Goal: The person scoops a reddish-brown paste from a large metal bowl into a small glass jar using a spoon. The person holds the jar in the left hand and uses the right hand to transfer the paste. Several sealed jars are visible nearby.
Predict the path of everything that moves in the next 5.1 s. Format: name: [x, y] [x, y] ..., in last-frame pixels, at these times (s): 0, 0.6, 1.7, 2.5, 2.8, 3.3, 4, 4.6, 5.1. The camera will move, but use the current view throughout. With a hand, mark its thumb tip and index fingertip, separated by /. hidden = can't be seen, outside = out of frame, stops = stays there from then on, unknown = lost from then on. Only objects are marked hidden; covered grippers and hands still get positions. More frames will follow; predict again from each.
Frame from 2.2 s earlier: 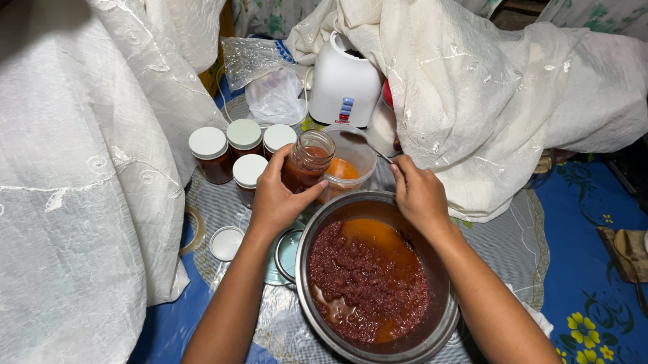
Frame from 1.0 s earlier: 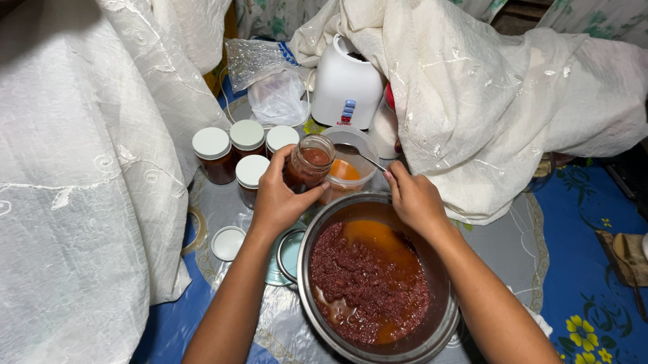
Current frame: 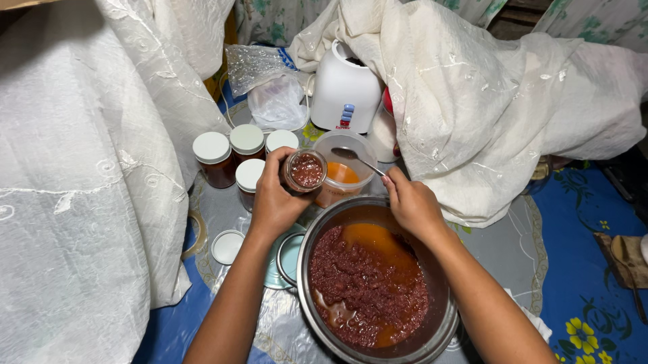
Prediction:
metal spoon: [371, 167] [390, 162] [348, 201] [335, 200] stops
left hand: [322, 187]/[295, 151] [321, 190]/[294, 152] [329, 200]/[303, 157] [326, 198]/[301, 157] stops
right hand: [385, 181]/[388, 181] [413, 165]/[400, 164] [370, 209]/[357, 205] [343, 219]/[338, 202] [343, 217]/[338, 201] [347, 216]/[342, 201] [349, 211]/[340, 200] stops

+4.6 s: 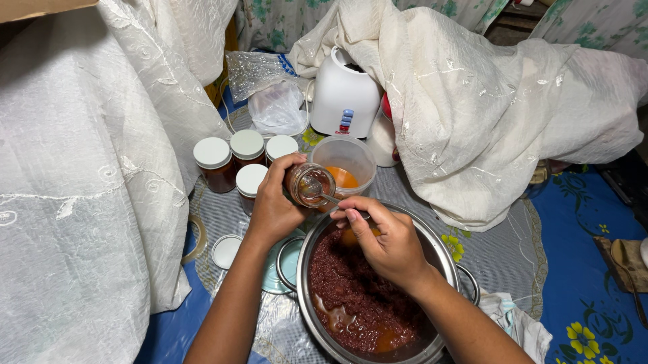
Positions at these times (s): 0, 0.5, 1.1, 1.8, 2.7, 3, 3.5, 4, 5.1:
open glass jar of reddish paste: [310, 184] [310, 185] [311, 185] [311, 185] [313, 184] [314, 184] [312, 177] [311, 171] [305, 169]
metal spoon: [337, 202] [336, 202] [337, 203] [339, 204] [344, 201] [345, 200] [363, 185] [377, 165] [375, 170]
right hand: [349, 214]/[342, 203] [350, 214]/[341, 204] [349, 215]/[343, 205] [350, 215]/[344, 207] [359, 209]/[356, 203] [360, 206]/[357, 202] [393, 189]/[380, 190] [393, 176]/[386, 163] [391, 181]/[392, 180]

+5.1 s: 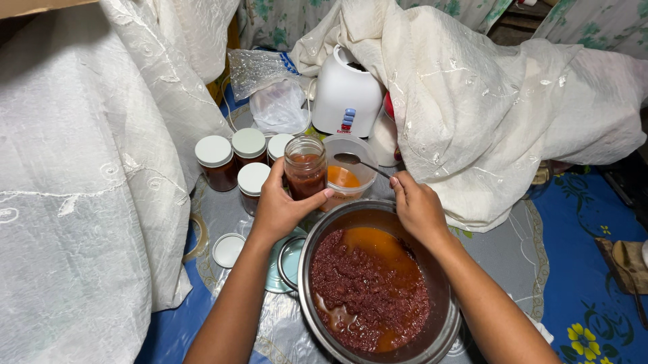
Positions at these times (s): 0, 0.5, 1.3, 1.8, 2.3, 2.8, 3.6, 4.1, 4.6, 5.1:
open glass jar of reddish paste: [306, 169] [297, 166] [298, 164] [300, 164] [297, 165] [299, 163] [309, 176] [315, 188] [316, 195] [319, 198]
metal spoon: [377, 170] [379, 164] [374, 169] [378, 165] [384, 163] [385, 161] [400, 166] [419, 161] [376, 218] [352, 221]
left hand: [331, 192]/[308, 157] [325, 188]/[296, 153] [320, 191]/[294, 148] [323, 190]/[298, 149] [324, 190]/[299, 151] [321, 189]/[299, 151] [333, 198]/[304, 155] [333, 206]/[317, 162] [334, 205]/[321, 165] [334, 208]/[324, 168]
right hand: [392, 181]/[393, 180] [398, 179]/[397, 181] [390, 183]/[392, 185] [395, 177]/[394, 180] [401, 178]/[396, 186] [400, 177]/[397, 183] [425, 171]/[408, 165] [462, 172]/[446, 170] [412, 231]/[399, 226] [374, 240]/[367, 228]

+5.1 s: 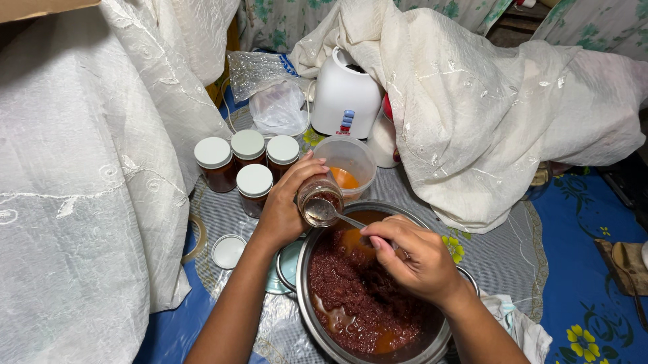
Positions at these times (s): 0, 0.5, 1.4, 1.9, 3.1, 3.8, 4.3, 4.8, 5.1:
open glass jar of reddish paste: [319, 199] [321, 200] [322, 201] [323, 201] [312, 177] [302, 169] stops
metal spoon: [352, 221] [356, 224] [357, 219] [357, 218] [387, 160] [392, 153] [376, 175] [378, 165] [378, 171]
left hand: [335, 209]/[325, 169] [334, 208]/[327, 171] [331, 210]/[326, 173] [329, 211]/[325, 173] [328, 203]/[307, 158] [327, 194]/[306, 162] [329, 195]/[307, 162] [297, 199]/[298, 153] [318, 205]/[305, 155]
right hand: [374, 241]/[368, 229] [373, 242]/[369, 230] [375, 228]/[368, 222] [377, 224]/[368, 222] [407, 170]/[398, 158] [413, 169]/[406, 154] [394, 185]/[392, 184] [399, 181]/[395, 181] [397, 181]/[394, 178]

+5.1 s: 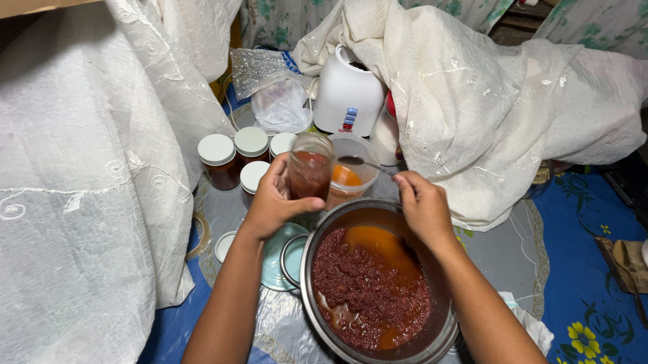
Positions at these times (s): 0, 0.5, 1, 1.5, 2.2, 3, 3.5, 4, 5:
open glass jar of reddish paste: [310, 168] [323, 186] [330, 199] stops
metal spoon: [381, 170] [394, 178] [361, 200] [363, 202] [349, 206] [353, 211] [347, 217] [344, 214] [372, 199]
left hand: [321, 204]/[307, 153] [326, 217]/[321, 165] [328, 227]/[330, 177] [326, 227]/[329, 178] [324, 229]/[328, 179] [322, 236]/[331, 184] [325, 233]/[331, 183] [322, 234]/[332, 184] [330, 237]/[331, 184]
right hand: [399, 180]/[396, 177] [430, 191]/[424, 189] [364, 206]/[366, 196] [374, 207]/[377, 199] [360, 216]/[361, 205] [362, 221]/[360, 210] [347, 230]/[349, 220] [353, 226]/[349, 215] [385, 207]/[391, 205]

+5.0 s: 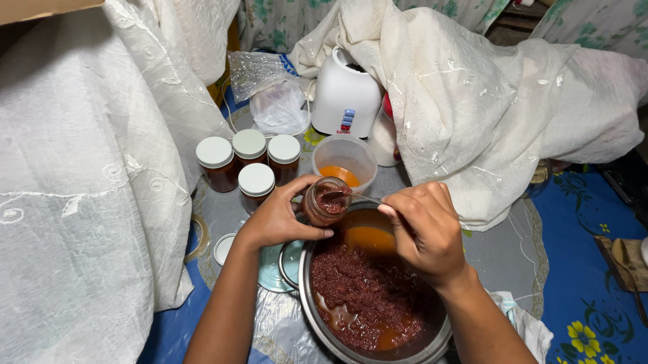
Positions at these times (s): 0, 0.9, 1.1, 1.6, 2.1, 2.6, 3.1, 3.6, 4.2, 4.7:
open glass jar of reddish paste: [326, 201] [327, 200] [327, 200] [318, 195] [279, 215] [272, 224] [281, 223] [287, 226] stops
metal spoon: [369, 198] [369, 195] [377, 192] [411, 223] [417, 240] [412, 250] [413, 256] [409, 261] [401, 267] [396, 268]
left hand: [328, 237]/[328, 184] [331, 235]/[324, 181] [334, 236]/[324, 177] [332, 228]/[319, 178] [305, 236]/[280, 199] [302, 241]/[272, 208] [306, 244]/[271, 213] [309, 250]/[276, 210] [312, 253]/[279, 211] [313, 254]/[279, 211]
right hand: [382, 206]/[388, 204] [389, 199]/[390, 201] [405, 197]/[405, 197] [435, 215]/[434, 226] [436, 234]/[437, 232] [431, 235]/[437, 242] [430, 241]/[436, 245] [422, 247]/[426, 254] [416, 255]/[417, 263] [412, 253]/[414, 265]

